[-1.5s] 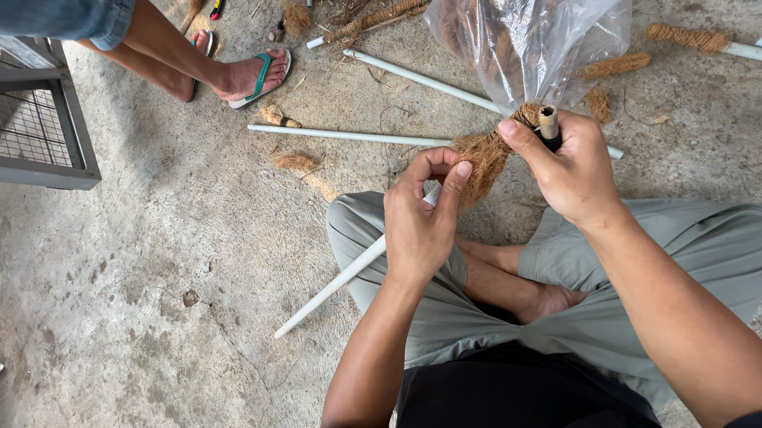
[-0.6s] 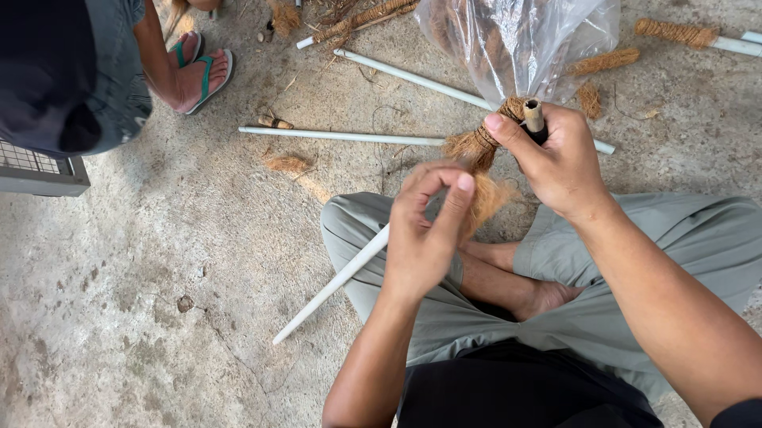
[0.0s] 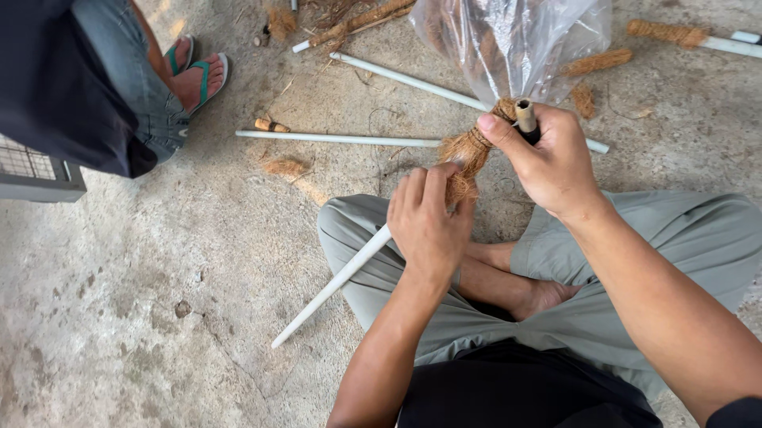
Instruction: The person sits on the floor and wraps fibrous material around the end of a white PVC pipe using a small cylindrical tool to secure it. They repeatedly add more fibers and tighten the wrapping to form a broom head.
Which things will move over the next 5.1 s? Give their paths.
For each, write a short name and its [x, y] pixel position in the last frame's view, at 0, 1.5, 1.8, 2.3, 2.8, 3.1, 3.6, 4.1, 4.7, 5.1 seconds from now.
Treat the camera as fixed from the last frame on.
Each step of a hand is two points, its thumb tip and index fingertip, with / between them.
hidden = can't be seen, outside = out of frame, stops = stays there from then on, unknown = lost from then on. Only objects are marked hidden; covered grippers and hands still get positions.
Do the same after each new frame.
white PVC pipe with fiber-wrapped end: [387, 233] [402, 215] [400, 217] [396, 219] [384, 208] [396, 205] [412, 208] [396, 217] [401, 206] [398, 203]
small tube spool of black thread: [527, 121] [523, 119] [520, 123] [520, 128] [543, 197] [545, 192] [572, 195] [563, 191] [550, 176] [538, 171]
left hand: [466, 187]/[455, 163] [501, 151]/[447, 106] [490, 159]/[441, 101] [481, 157]/[456, 151] [472, 162]/[458, 148] [496, 168]/[471, 160] [508, 216]/[492, 159] [473, 191]/[477, 168] [483, 168]/[480, 145] [481, 170]/[466, 161]
right hand: [485, 120]/[510, 149] [483, 119]/[493, 144] [480, 122]/[495, 148] [481, 128]/[498, 157] [506, 187]/[526, 215] [498, 190]/[510, 183] [508, 195]/[527, 202] [501, 194]/[532, 214] [488, 179]/[530, 206] [480, 172]/[523, 202]

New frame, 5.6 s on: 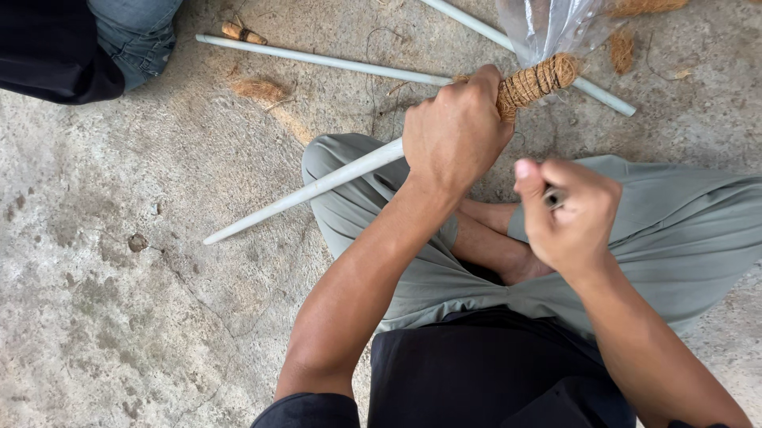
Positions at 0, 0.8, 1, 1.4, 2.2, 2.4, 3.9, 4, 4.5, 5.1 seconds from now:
white PVC pipe with fiber-wrapped end: [393, 151] [359, 169] [382, 182] [421, 194] [380, 145] [349, 154] [426, 218] [425, 211] [434, 181] hidden
small tube spool of black thread: [554, 200] [561, 98] [562, 103] [593, 107] [543, 229] [531, 208] [555, 94] [566, 94] outside hidden
left hand: [494, 112]/[487, 95] [553, 252]/[532, 208] [561, 261]/[542, 216] [560, 201]/[559, 181] [541, 106]/[532, 101] [546, 160]/[535, 156] [591, 172]/[572, 128] [600, 170]/[579, 121] [698, 244]/[748, 151] unknown
right hand: [520, 162]/[541, 198] [557, 116]/[581, 115] [538, 127]/[563, 125] [555, 116]/[555, 143] [524, 226]/[539, 221] [537, 215]/[556, 197] [550, 100]/[521, 100] [566, 100]/[534, 97] [721, 40]/[666, 93] unknown

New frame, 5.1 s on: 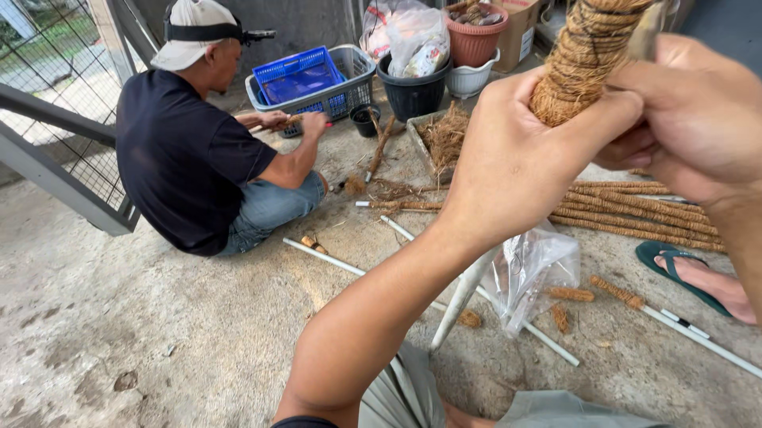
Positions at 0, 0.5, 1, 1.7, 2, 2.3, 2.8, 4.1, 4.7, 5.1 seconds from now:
white PVC pipe with fiber-wrapped end: [480, 262] [490, 236] [473, 259] [369, 248] [390, 263] [397, 287] [449, 323] [397, 319] [429, 310] [415, 308]
small tube spool of black thread: [644, 42] [708, 10] [750, 133] [499, 361] [478, 355] [474, 317] [543, 264] [533, 328] [542, 358] [522, 355]
left hand: [642, 94]/[640, 109] [641, 111]/[610, 137] [615, 140]/[578, 159] [490, 228]/[483, 230] [501, 260]/[494, 264] [536, 331]/[528, 332] [558, 367]/[545, 360] [493, 319]/[472, 318] [511, 307]/[497, 303] [525, 351]/[516, 345]
right hand: [599, 63]/[599, 94] outside/[645, 62] outside/[700, 165] [481, 353]/[497, 348] [499, 366]/[491, 348] [511, 333]/[499, 319] [519, 283]/[554, 295] [515, 319]/[517, 341] [517, 337]/[529, 363] [524, 346]/[530, 339]

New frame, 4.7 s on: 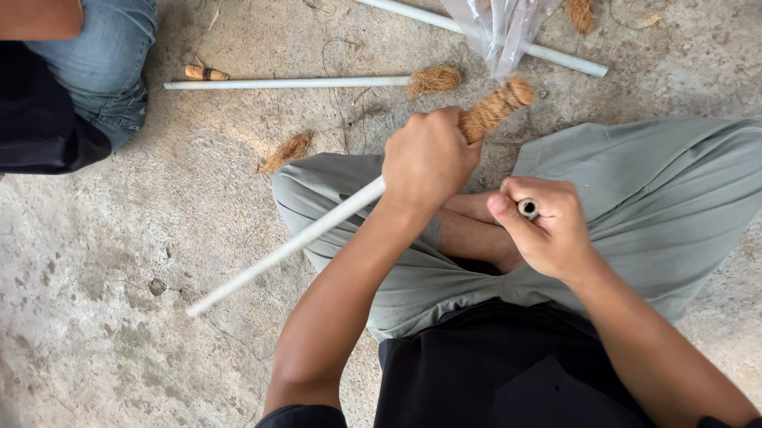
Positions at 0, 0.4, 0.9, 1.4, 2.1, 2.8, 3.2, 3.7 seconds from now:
white PVC pipe with fiber-wrapped end: [367, 195] [355, 188] [387, 213] [404, 227] [375, 182] [389, 145] [447, 167] [456, 173]
small tube spool of black thread: [529, 208] [501, 208] [516, 171] [544, 185] [575, 168] [528, 178] [562, 160] [593, 110]
left hand: [475, 131]/[455, 133] [512, 171]/[499, 168] [529, 220]/[518, 228] [530, 244]/[520, 236] [488, 143]/[472, 127] [534, 119]/[528, 116] [593, 181]/[588, 180] [616, 198]/[602, 191]
right hand: [486, 198]/[513, 216] [500, 197]/[510, 177] [504, 193]/[526, 189] [528, 194]/[547, 223] [570, 166]/[541, 195] [508, 180]/[525, 179] [556, 168]/[595, 183] [558, 137]/[617, 147]

